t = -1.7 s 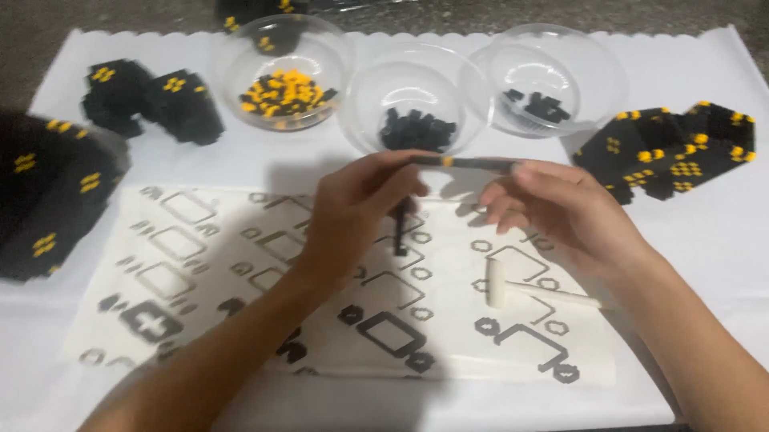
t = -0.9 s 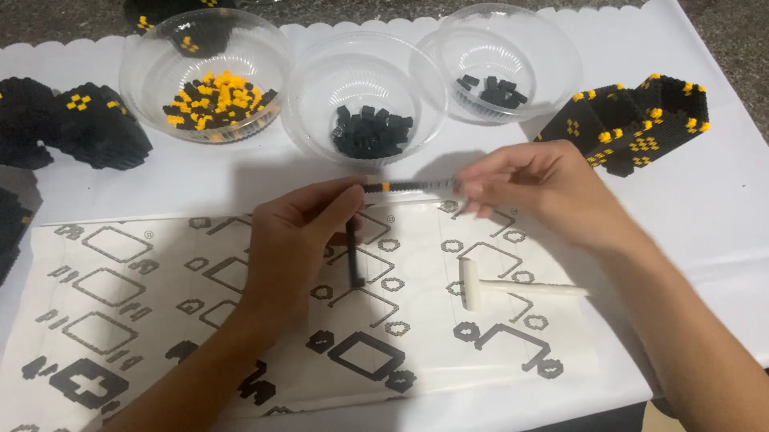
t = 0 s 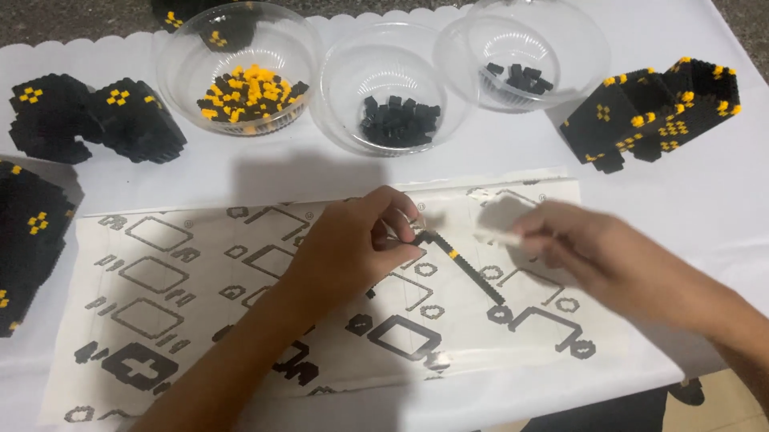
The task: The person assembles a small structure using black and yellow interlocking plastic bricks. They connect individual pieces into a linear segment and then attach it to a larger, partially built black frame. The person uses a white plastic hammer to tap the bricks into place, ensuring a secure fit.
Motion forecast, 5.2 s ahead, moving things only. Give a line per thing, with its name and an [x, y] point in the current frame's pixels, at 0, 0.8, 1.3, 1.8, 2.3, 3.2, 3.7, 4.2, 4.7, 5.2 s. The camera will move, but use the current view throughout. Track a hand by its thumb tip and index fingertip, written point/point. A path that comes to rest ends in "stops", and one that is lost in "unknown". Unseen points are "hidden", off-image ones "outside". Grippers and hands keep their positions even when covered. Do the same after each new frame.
black L-shaped brick frame: [449, 251] [450, 252] [448, 250] [436, 244] [443, 243] [117, 103] [122, 90] [161, 83] [288, 143] [396, 192]
small yellow and black brick: hidden hidden hidden hidden hidden hidden hidden [234, 62] [394, 142] [434, 178]
left hand: [415, 255]/[410, 227] [416, 255]/[411, 229] [410, 248]/[416, 223] [433, 251]/[440, 237] [444, 248]/[444, 241] [112, 88]/[114, 86] [128, 81]/[113, 74] [178, 83]/[153, 70] [316, 135]/[312, 106] [385, 194]/[406, 174]
right hand: [538, 249]/[519, 256] [530, 244]/[512, 244] [541, 275]/[533, 240] [519, 293]/[520, 255] [510, 265]/[504, 247] [366, 63]/[366, 54] [259, 64]/[251, 60] [251, 60]/[243, 68] [404, 146]/[387, 135] [451, 187]/[436, 174]

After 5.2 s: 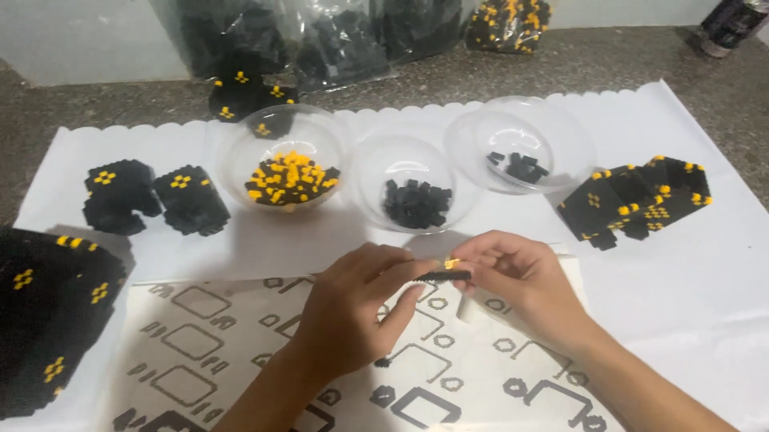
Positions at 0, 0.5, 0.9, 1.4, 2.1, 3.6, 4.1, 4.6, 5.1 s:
black L-shaped brick frame: [421, 277] [395, 307] [435, 274] [414, 266] [414, 269] [430, 290] [456, 323] [452, 323] [416, 321]
small yellow and black brick: [452, 263] [459, 270] [458, 265] [473, 212] hidden hidden hidden hidden hidden
left hand: [413, 282]/[433, 267] [429, 288]/[432, 268] [425, 277]/[435, 262] [407, 269]/[415, 260] [401, 274]/[411, 259] [431, 297]/[437, 282] [453, 333]/[464, 316] [453, 331]/[464, 317] [440, 344]/[452, 300]
right hand: [467, 271]/[454, 259] [467, 279]/[457, 268] [473, 275]/[461, 261] [485, 210]/[468, 206] [319, 145]/[298, 150] [535, 247]/[520, 268] [548, 221]/[533, 250] [556, 226]/[541, 230] [552, 232]/[536, 224]

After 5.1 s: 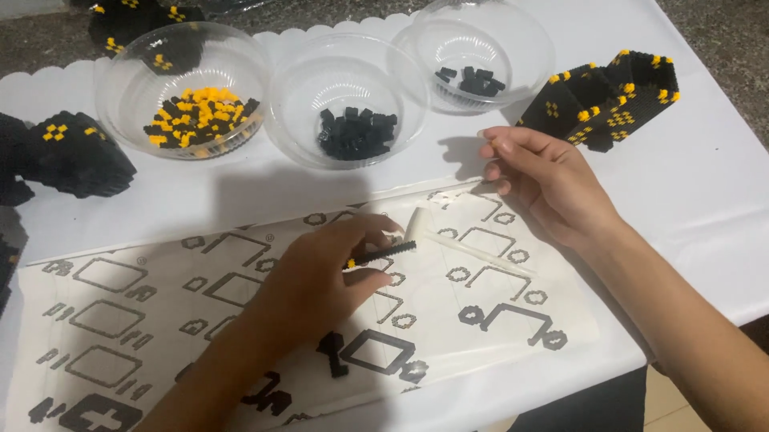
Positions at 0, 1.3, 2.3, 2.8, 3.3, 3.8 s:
black L-shaped brick frame: [356, 262] [365, 258] [370, 252] [371, 250] [374, 252] [372, 257]
small yellow brick: hidden [511, 132] [497, 145] [492, 146] stops
left hand: [385, 282]/[393, 234] [355, 271]/[375, 223] [362, 259]/[376, 225] [362, 257]/[373, 224] [364, 255]/[378, 221] [363, 262]/[377, 223]
right hand: [501, 145]/[484, 139] [519, 134]/[507, 128] [507, 142]/[488, 137] [502, 148]/[484, 138] [502, 153]/[485, 141] [500, 154]/[487, 139]

